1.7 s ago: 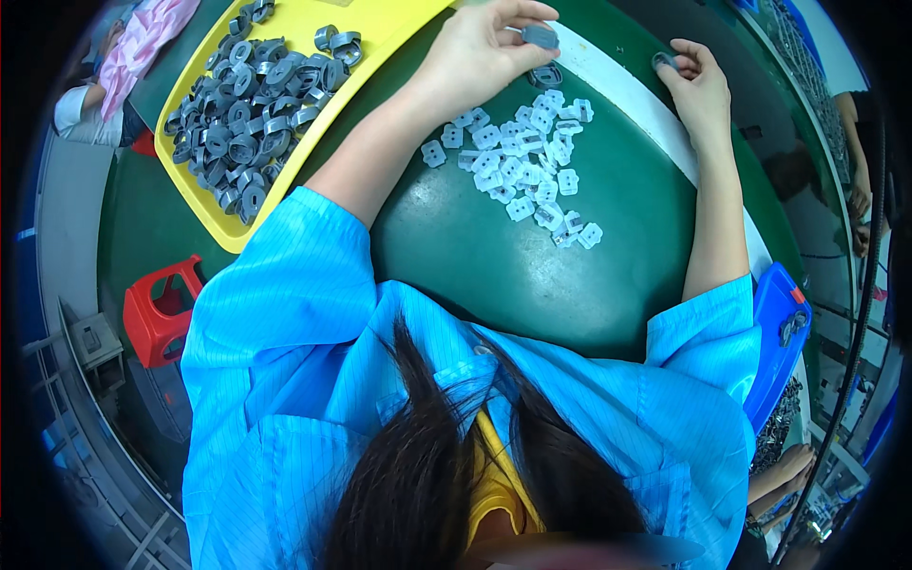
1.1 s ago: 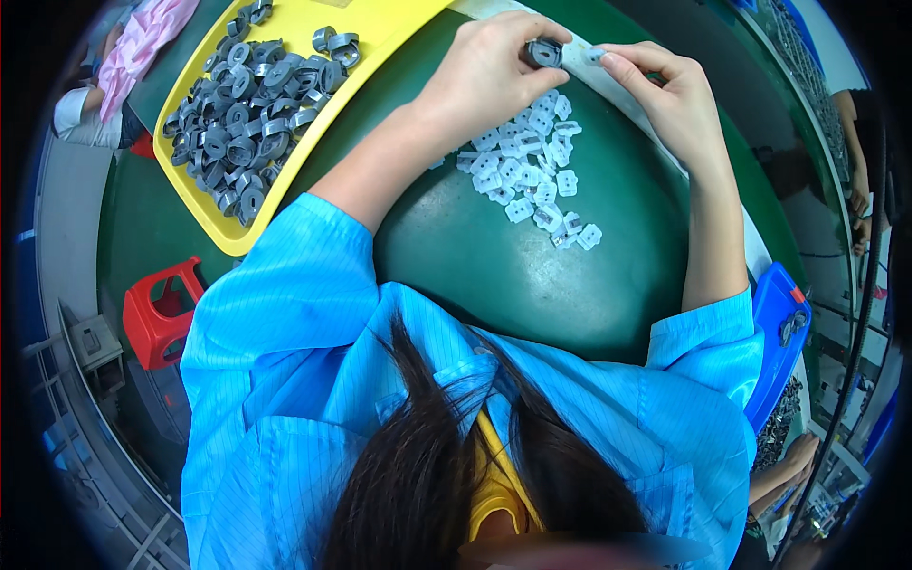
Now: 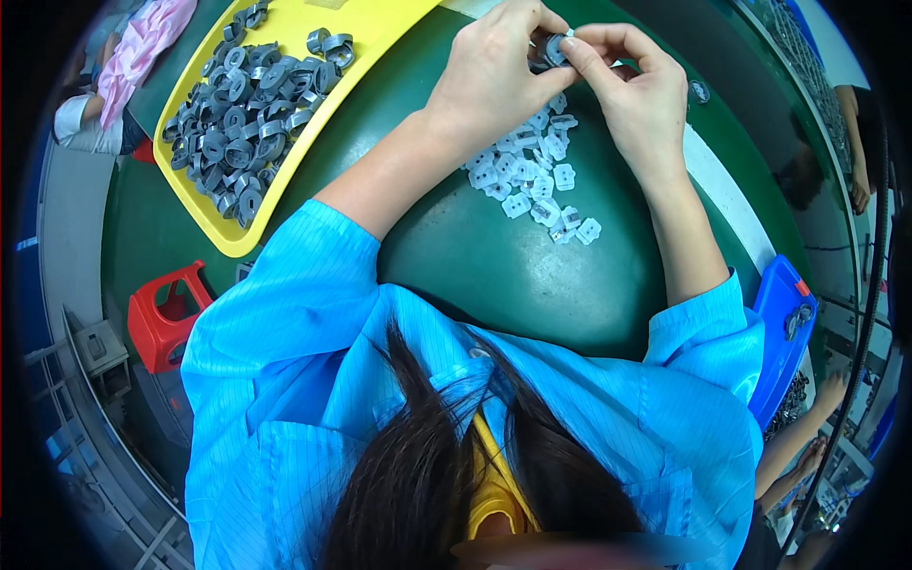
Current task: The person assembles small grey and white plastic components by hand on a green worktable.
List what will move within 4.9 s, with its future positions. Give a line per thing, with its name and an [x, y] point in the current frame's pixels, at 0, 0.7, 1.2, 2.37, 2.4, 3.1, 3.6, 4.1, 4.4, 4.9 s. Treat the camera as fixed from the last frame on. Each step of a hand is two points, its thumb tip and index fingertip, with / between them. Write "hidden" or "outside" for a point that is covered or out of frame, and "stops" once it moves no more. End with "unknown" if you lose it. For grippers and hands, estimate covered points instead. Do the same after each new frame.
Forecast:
grey plastic housing: [556, 50] [570, 75] [577, 82] [792, 249] stops
grey plastic housing: hidden hidden hidden [553, 34] [555, 34] [563, 50] [569, 71] [584, 61] [625, 43] [724, 93]
white plastic insert: [566, 41] [575, 76] hidden hidden hidden hidden hidden hidden hidden hidden
white plastic insert: hidden hidden hidden [582, 101] [584, 96] [576, 50] [583, 75] [606, 62] hidden hidden
left hand: [561, 66]/[550, 31] [577, 90]/[587, 49] [579, 103]/[602, 70] [560, 53]/[548, 25] [566, 54]/[554, 27] [573, 67]/[568, 32] [571, 87]/[592, 49] [606, 83]/[610, 42] [523, 52]/[531, 18] [367, 25]/[374, 12]
right hand: [563, 50]/[568, 50] [585, 68]/[577, 71] [583, 93]/[579, 80] [580, 102]/[581, 86] [582, 101]/[581, 88] [575, 57]/[574, 59] [592, 73]/[587, 67] [617, 56]/[597, 31] [632, 49]/[635, 37] [581, 72]/[578, 57]

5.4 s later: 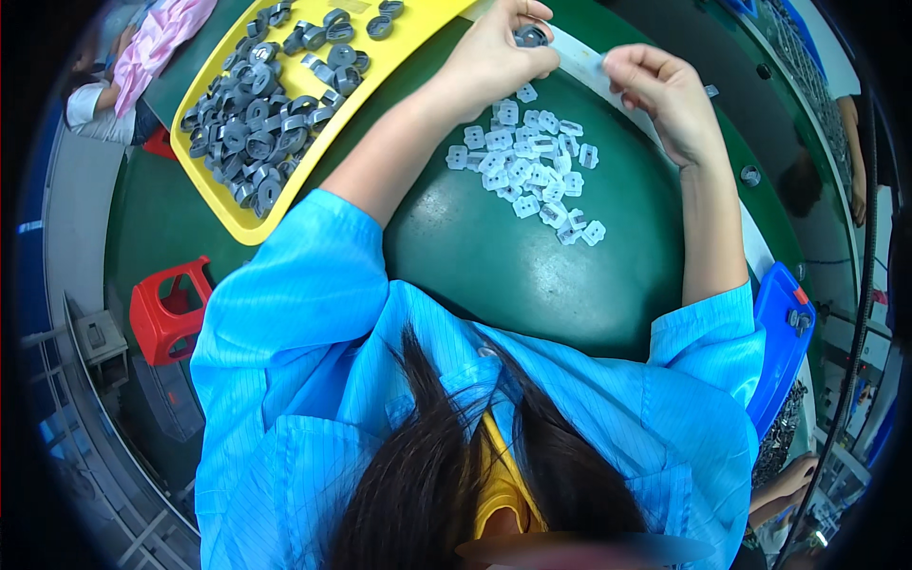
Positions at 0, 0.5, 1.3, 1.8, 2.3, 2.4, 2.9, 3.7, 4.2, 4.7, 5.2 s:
grey plastic housing: [530, 36] [561, 52] [581, 69] [588, 67] [585, 63] [587, 66] [585, 68] [659, 62] [765, 206] stops
grey plastic housing: hidden hidden hidden [569, 62] [564, 55] [566, 60] [566, 64] [533, 32] [555, 57] [572, 61] [580, 67]
white plastic insert: [600, 61] [584, 46] hidden hidden [584, 64] [585, 67] [591, 70] hidden hidden hidden hidden
white plastic insert: hidden hidden hidden hidden hidden hidden hidden hidden [593, 106] [580, 62] [589, 65]
left hand: [549, 60]/[541, 24] [571, 82]/[576, 39] [575, 95]/[595, 47] [579, 90]/[584, 57] [573, 82]/[583, 47] [575, 85]/[586, 51] [573, 92]/[579, 51] [548, 50]/[545, 25] [557, 77]/[550, 46] [579, 76]/[575, 51] [580, 82]/[578, 55]
right hand: [599, 70]/[595, 68] [589, 51]/[595, 47] [585, 67]/[581, 57] [588, 75]/[582, 60] [601, 64]/[583, 47] [595, 68]/[579, 48] [596, 74]/[582, 52] [657, 58]/[667, 40] [589, 112]/[594, 98] [582, 68]/[593, 68] [591, 74]/[603, 78]

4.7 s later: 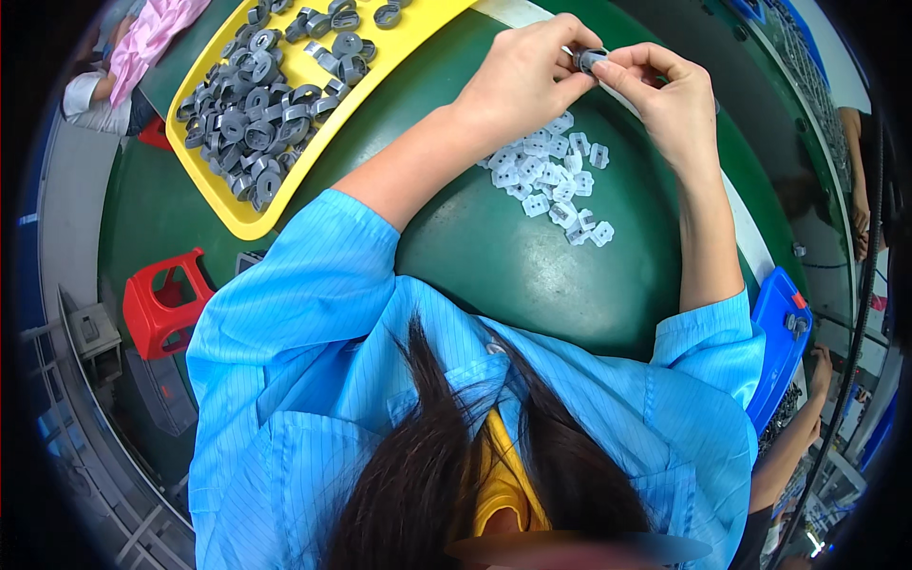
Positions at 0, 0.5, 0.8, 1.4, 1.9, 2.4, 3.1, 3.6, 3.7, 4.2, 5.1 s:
grey plastic housing: [590, 60] [603, 69] [596, 67] [603, 78] [641, 63] [658, 69] [794, 239] stops
grey plastic housing: hidden hidden hidden hidden hidden [583, 66] [568, 53] [581, 73] [583, 75] [600, 86] [597, 89]
white plastic insert: [596, 61] [604, 64] [597, 70] [599, 82] hidden hidden hidden hidden hidden hidden hidden
white plastic insert: hidden hidden hidden hidden hidden hidden [600, 151] [590, 74] [592, 76] [600, 87] hidden
left hand: [594, 75]/[591, 49] [595, 81]/[594, 54] [598, 87]/[596, 54] [592, 100]/[604, 59] [565, 109]/[579, 69] [593, 90]/[603, 61] [568, 75]/[563, 42] [588, 89]/[583, 60] [590, 92]/[596, 60] [600, 99]/[600, 62] [608, 108]/[619, 74]
right hand: [598, 67]/[607, 68] [606, 74]/[617, 79] [599, 75]/[606, 80] [604, 86]/[596, 72] [647, 64]/[641, 50] [664, 64]/[657, 51] [609, 162]/[624, 146] [589, 83]/[605, 75] [589, 84]/[605, 78] [605, 82]/[600, 76] [609, 85]/[607, 73]

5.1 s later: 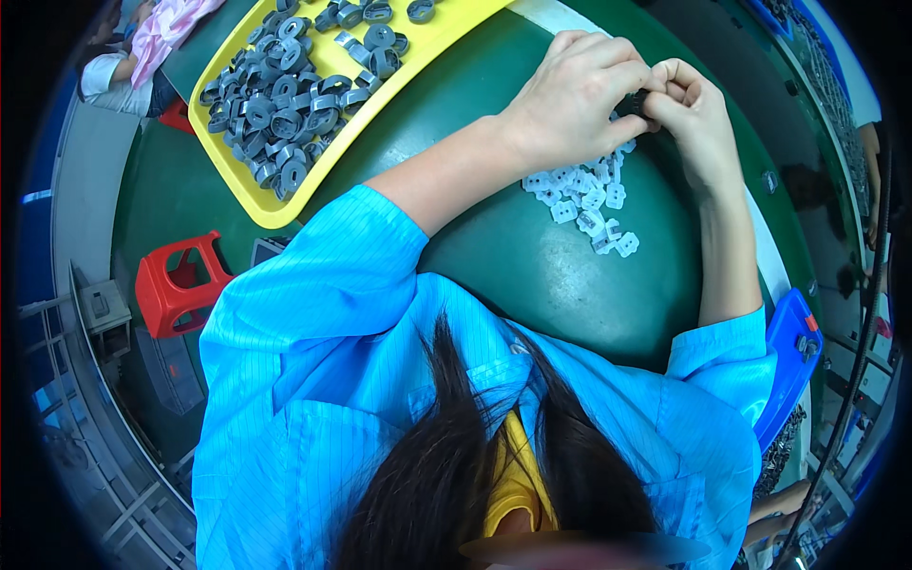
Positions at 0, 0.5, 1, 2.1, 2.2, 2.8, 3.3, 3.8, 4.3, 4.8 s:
grey plastic housing: [636, 104] [738, 91] [768, 158] stops
grey plastic housing: hidden hidden [636, 60] [668, 85] [663, 78] [703, 92] [750, 140] stops
grey plastic housing: hidden hidden [575, 58] [608, 55] [608, 60] [577, 39] [582, 53] [613, 70] [624, 76] [633, 103]
white plastic insert: hidden hidden [623, 127] [641, 83] hidden hidden hidden hidden hidden hidden
white plastic insert: hidden [596, 85] [596, 85] [596, 85] [596, 85] [596, 85] [601, 93] [623, 68] [622, 77] [628, 102]
left hand: [642, 122]/[655, 89] [438, 3]/outside [603, 76]/[588, 41] [619, 64]/[623, 56] [613, 56]/[623, 52] [572, 37]/[571, 21] [593, 70]/[587, 38] [614, 97]/[618, 58] [626, 94]/[634, 57] [622, 125]/[641, 92]
right hand: [644, 99]/[643, 86] [712, 79]/[726, 67] [633, 124]/[634, 114] [645, 88]/[641, 70] [644, 84]/[644, 65] [689, 81]/[686, 75] [609, 93]/[612, 85] [624, 73]/[633, 72] [636, 71]/[627, 65] [633, 110]/[632, 97]

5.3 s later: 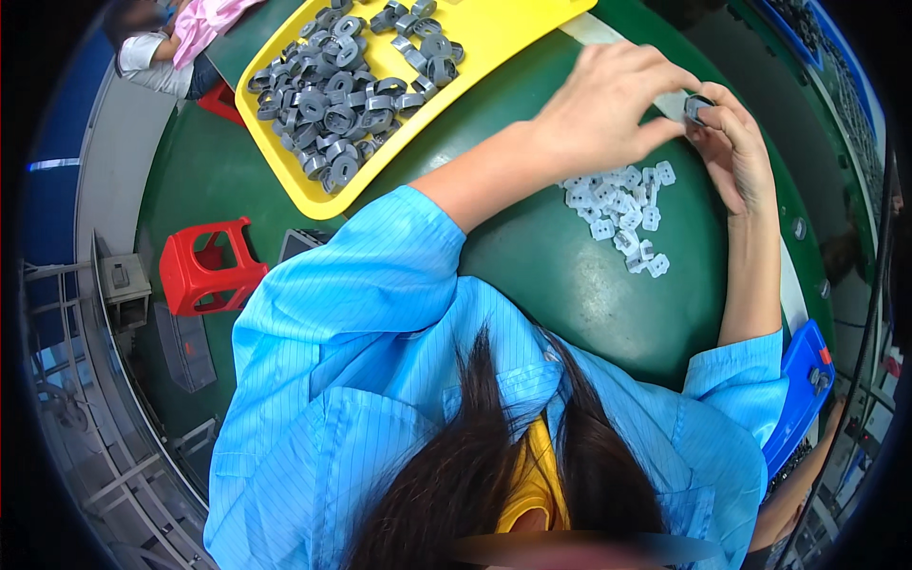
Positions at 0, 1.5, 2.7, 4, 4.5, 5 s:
grey plastic housing: [698, 108] [813, 270] stops
grey plastic housing: hidden [652, 81] [676, 119] hidden hidden [817, 290]
grey plastic housing: hidden [630, 77] [673, 86] [652, 67] [666, 91] [661, 105]
white plastic insert: hidden [648, 139] [675, 119] hidden hidden hidden
white plastic insert: hidden hidden hidden [677, 119] [689, 89] [663, 105]
left hand: [669, 122]/[685, 85] [642, 92]/[638, 54] [664, 130]/[684, 102] [646, 93]/[633, 69] [658, 106]/[649, 82] [650, 114]/[656, 88]
right hand: [703, 109]/[696, 95] [657, 135]/[667, 135] [682, 127]/[678, 110] [680, 123]/[680, 115] [698, 100]/[691, 87] [667, 111]/[672, 115]

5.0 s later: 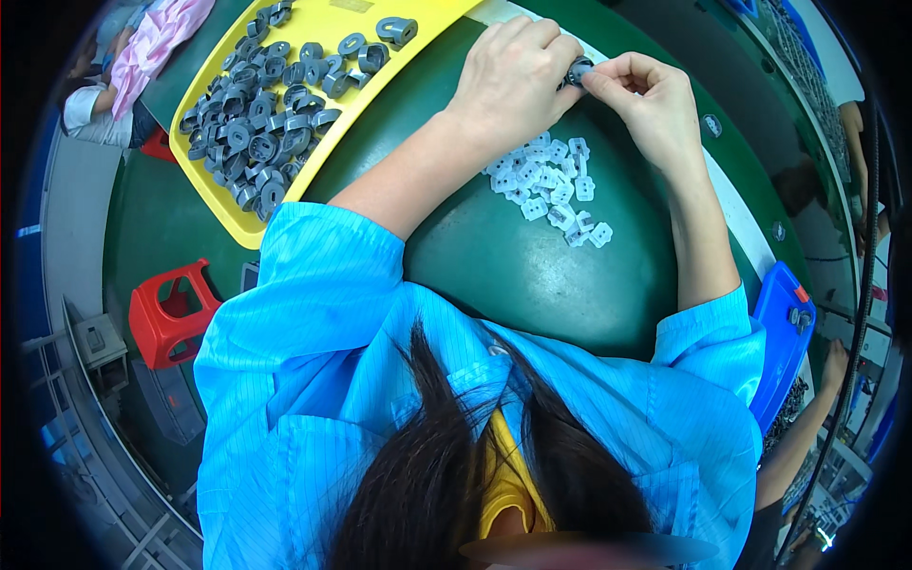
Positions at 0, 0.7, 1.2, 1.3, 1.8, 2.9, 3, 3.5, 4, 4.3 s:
grey plastic housing: [577, 71] [596, 76] [600, 75] [600, 71] [600, 70] [664, 70] [662, 72] [708, 121] stops
grey plastic housing: [552, 68] [564, 74] [562, 67] [562, 67] [564, 71] [543, 24] [538, 29] [565, 52] [577, 67] [592, 77]
white plastic insert: hidden hidden hidden hidden hidden hidden hidden [584, 122] [582, 70] hidden
left hand: [572, 84]/[574, 57] [584, 92]/[594, 60] [586, 91]/[604, 61] [588, 87]/[602, 56] [592, 87]/[597, 56] [524, 16]/[536, 1] [527, 23]/[536, 6] [574, 71]/[565, 32] [593, 92]/[581, 52] [592, 97]/[603, 59]
right hand: [589, 78]/[595, 81] [604, 80]/[597, 73] [606, 76]/[596, 63] [611, 71]/[597, 60] [619, 66]/[600, 57] [655, 67]/[669, 54] [661, 68]/[675, 52] [596, 127]/[595, 116] [589, 75]/[593, 66] [596, 78]/[589, 69]

